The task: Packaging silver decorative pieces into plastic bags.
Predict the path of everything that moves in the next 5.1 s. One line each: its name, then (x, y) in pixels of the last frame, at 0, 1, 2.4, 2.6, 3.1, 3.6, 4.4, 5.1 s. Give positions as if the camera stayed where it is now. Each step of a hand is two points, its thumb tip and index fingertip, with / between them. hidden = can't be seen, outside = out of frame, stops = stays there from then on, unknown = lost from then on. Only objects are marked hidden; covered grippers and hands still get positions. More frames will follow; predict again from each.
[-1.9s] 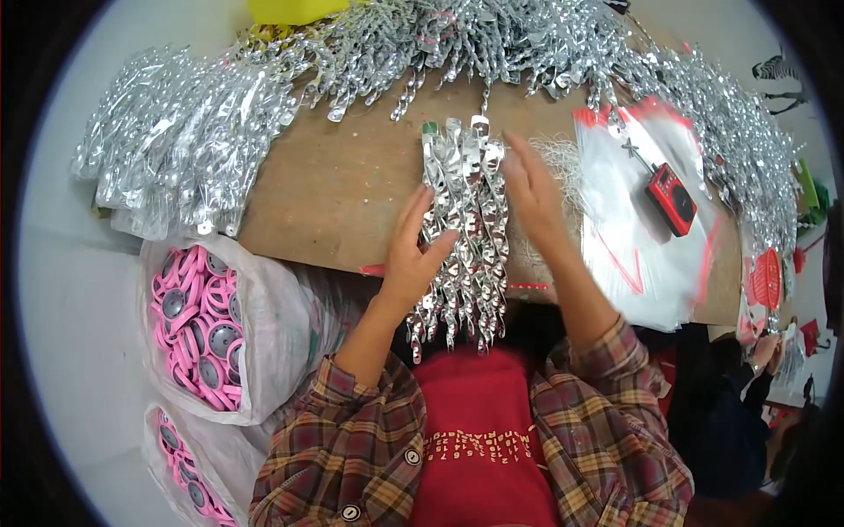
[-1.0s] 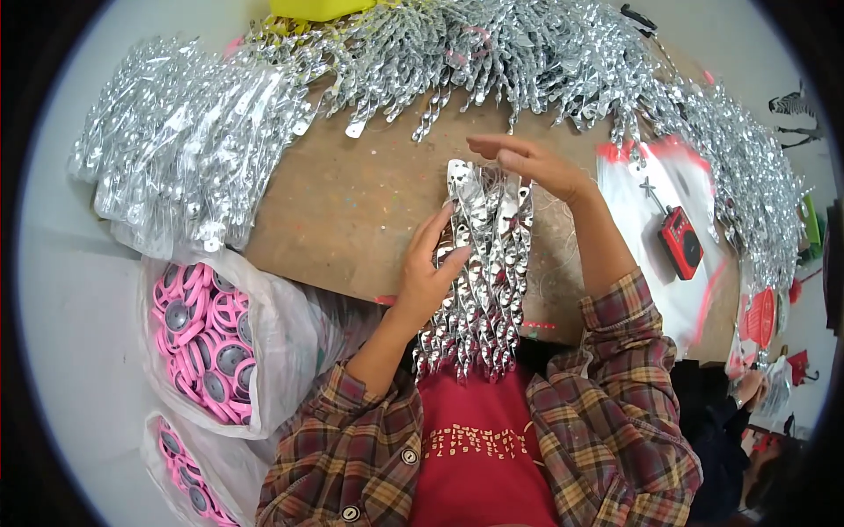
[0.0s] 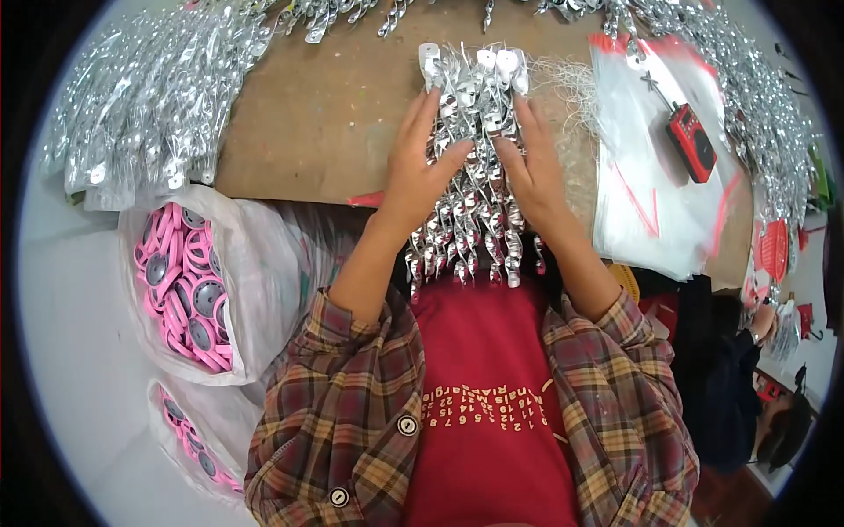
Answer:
bundle of silver spiral strips: (473, 165) (467, 161) (457, 160) (462, 161) (465, 157) (475, 199) stops
clear plastic bag with red strip: hidden (647, 214) (663, 212) (678, 188) (720, 138) (639, 77) (581, 103) (541, 93)
left hand: (468, 146)/(435, 95) (442, 135)/(419, 86) (402, 163)/(383, 128) (417, 168)/(392, 128) (419, 163)/(399, 123) (516, 187)/(528, 158) (523, 121)/(527, 120) (527, 145)/(535, 146)
right hand: (502, 142)/(519, 101) (718, 191)/(718, 184) (723, 193)/(724, 189) (746, 198)/(749, 193) (806, 196)/(805, 202) (733, 92)/(719, 77) (671, 116)/(657, 97) (594, 146)/(595, 129)

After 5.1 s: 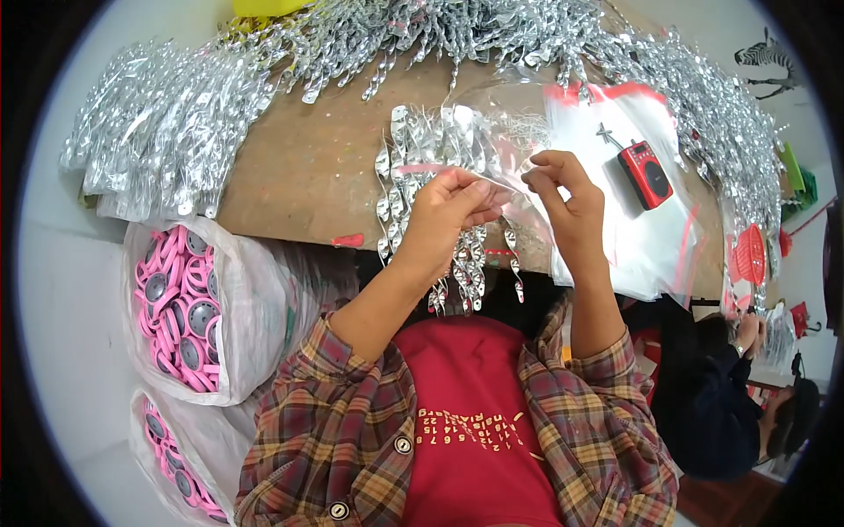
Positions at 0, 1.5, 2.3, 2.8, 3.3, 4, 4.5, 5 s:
clear plastic bag with red strip: (491, 138) (634, 105) (338, 363) (435, 422) (425, 461) (437, 417) (435, 398) (436, 383)
left hand: (480, 183)/(488, 184) (587, 89)/(588, 67) (181, 105)/(187, 90) (315, 295)/(324, 282) (413, 364)/(423, 355) (379, 336)/(370, 334) (380, 311)/(377, 309) (383, 262)/(382, 264)
right hand: (539, 178)/(539, 164) (637, 127)/(636, 71) unknown

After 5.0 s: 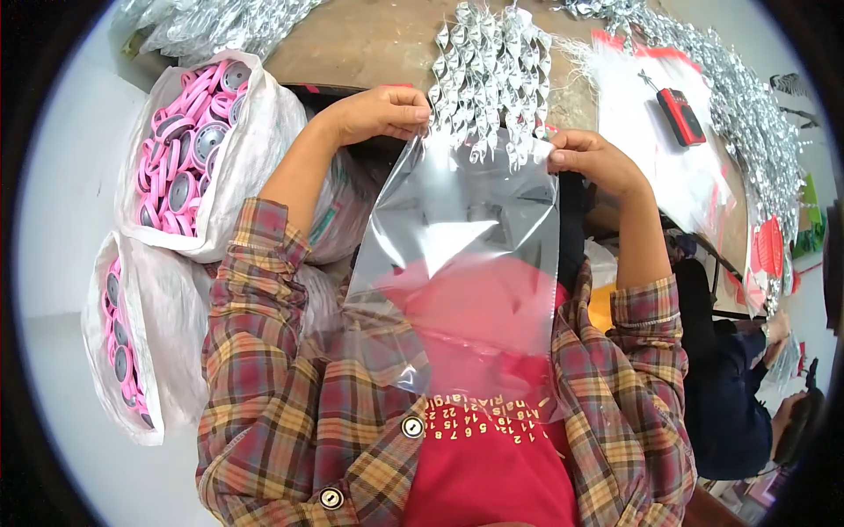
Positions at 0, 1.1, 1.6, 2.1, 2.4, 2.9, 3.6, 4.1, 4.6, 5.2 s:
bundle of silver spiral strips: (491, 84) (491, 84) (491, 84) (492, 67) (487, 53) (475, 39) (484, 64) (478, 49) (473, 39) (470, 38)
clear plastic bag with red strip: (458, 270) (462, 261) (471, 195) (478, 170) (473, 153) (468, 149) (466, 140) (464, 140) (463, 137) (457, 145)
left hand: (427, 111)/(424, 120) (441, 78)/(435, 83) (438, 61)/(435, 65) (426, 71)/(428, 75) (430, 65)/(435, 68) stops
right hand: (553, 155)/(549, 160) (561, 118)/(556, 122) (552, 90)/(548, 89) (517, 15)/(527, 10) (521, 26)/(522, 18) (467, 57)/(452, 53) (471, 3)/outside (484, 17)/(475, 4) (473, 73)/(456, 62) (469, 46)/(460, 41)

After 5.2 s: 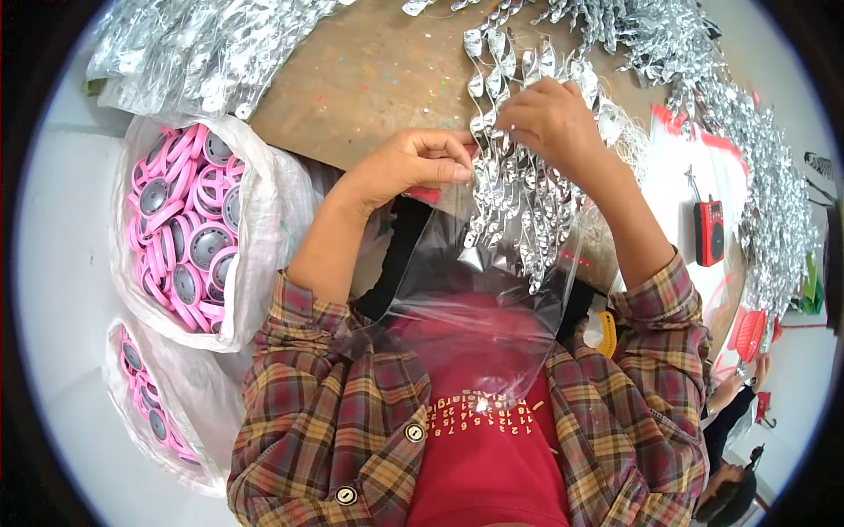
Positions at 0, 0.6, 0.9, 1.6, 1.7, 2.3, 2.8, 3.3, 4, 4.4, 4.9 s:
bundle of silver spiral strips: (527, 161) (525, 158) (510, 196) (499, 217) (505, 211) (500, 209) (495, 212) (490, 218) (517, 214) (664, 103) (610, 78)
clear plastic bag with red strip: (481, 283) (491, 265) (481, 263) (482, 262) (483, 263) (478, 269) (477, 266) (468, 279) (482, 281) (695, 147) (658, 62)
left hand: (466, 180)/(471, 175) (462, 158)/(461, 158) (456, 159)/(456, 158) (455, 151)/(454, 149) (456, 151)/(454, 148) (448, 143)/(449, 140) (450, 144)/(451, 140) (434, 149)/(434, 137) (456, 164)/(449, 162) unknown
right hand: (518, 133)/(509, 125) (521, 48)/(522, 41) (506, 70)/(508, 71) (476, 80)/(475, 74) (539, 57)/(537, 52) (613, 93)/(606, 87) (557, 63)/(560, 70) (590, 200)/(589, 215) (600, 203)/(597, 206) unknown

